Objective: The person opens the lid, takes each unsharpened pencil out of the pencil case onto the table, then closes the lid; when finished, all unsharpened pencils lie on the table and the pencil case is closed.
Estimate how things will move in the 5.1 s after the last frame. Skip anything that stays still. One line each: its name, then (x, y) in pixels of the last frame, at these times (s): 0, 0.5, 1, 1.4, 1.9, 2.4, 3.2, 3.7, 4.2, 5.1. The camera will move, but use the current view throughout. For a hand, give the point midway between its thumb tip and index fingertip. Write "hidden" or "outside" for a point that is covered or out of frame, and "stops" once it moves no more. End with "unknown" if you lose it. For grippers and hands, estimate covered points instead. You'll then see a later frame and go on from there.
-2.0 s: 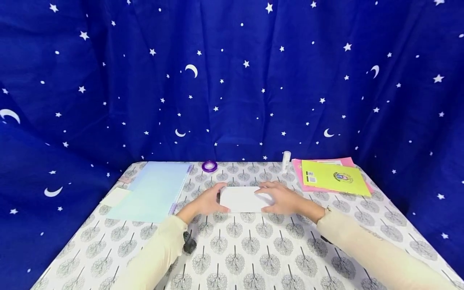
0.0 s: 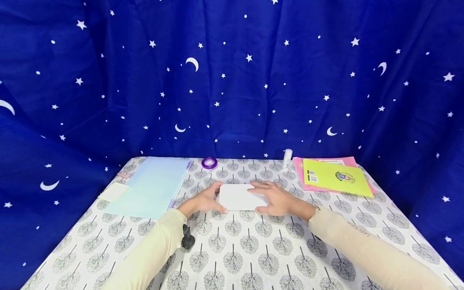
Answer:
white pencil case: (250, 197) (249, 197) (250, 196) (250, 196) (250, 195) (250, 193) (250, 188) stops
right hand: (259, 199) (259, 199) (260, 194) (259, 197) (263, 192) (267, 181) (276, 174) (277, 175) (272, 191) (269, 192)

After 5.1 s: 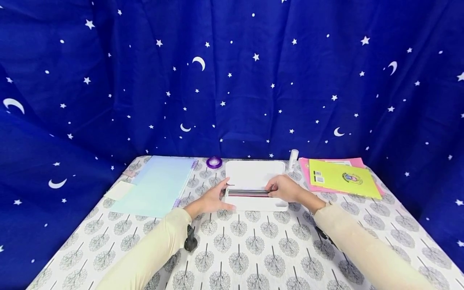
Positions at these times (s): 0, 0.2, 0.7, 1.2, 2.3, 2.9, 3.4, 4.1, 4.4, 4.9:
dark gray pencil: hidden hidden (255, 191) (258, 191) (259, 210) (259, 217) stops
right hand: (275, 193) (275, 194) (275, 193) (277, 191) (283, 211) (280, 218) (280, 222) (281, 221) (280, 214) (276, 201)

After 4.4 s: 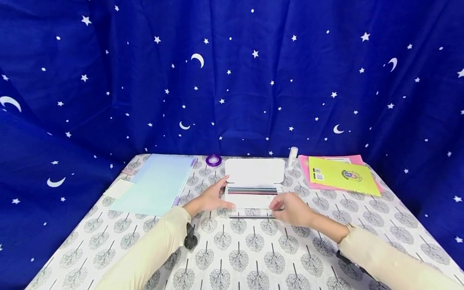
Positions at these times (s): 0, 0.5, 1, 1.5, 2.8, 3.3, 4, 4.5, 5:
black pencil: hidden hidden hidden hidden (257, 189) (259, 187) (261, 192) (262, 206) (261, 215)
right hand: (279, 212) (276, 199) (274, 191) (272, 192) (275, 191) (276, 190) (281, 197) (283, 207) (283, 216)

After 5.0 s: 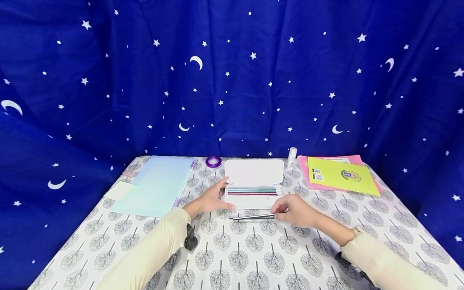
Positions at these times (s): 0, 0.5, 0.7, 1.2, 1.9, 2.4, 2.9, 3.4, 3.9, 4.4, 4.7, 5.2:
right hand: (282, 216) (280, 219) (279, 220) (278, 221) (277, 219) (276, 209) (275, 195) (273, 191) (272, 191) (273, 191) (271, 193) (269, 196)

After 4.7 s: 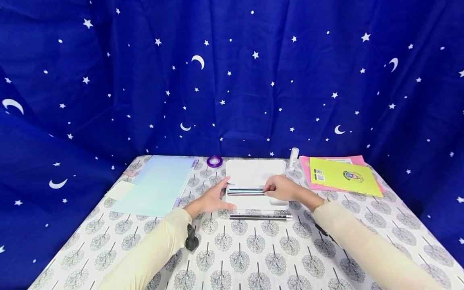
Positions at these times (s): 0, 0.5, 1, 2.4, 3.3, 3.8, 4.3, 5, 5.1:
black pencil: hidden (255, 194) (256, 194) (260, 199) (262, 217) (260, 221) stops
right hand: (273, 194) (271, 197) (271, 197) (278, 202) (283, 222) stops

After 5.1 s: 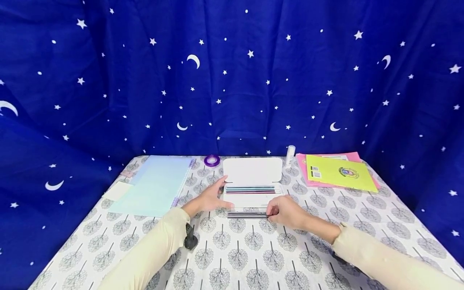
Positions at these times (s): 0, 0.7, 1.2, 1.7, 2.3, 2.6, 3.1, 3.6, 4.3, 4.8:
right hand: (277, 219) (276, 212) (276, 203) (275, 196) (270, 193) (270, 193) (268, 193) (267, 195) (270, 194) (275, 196)

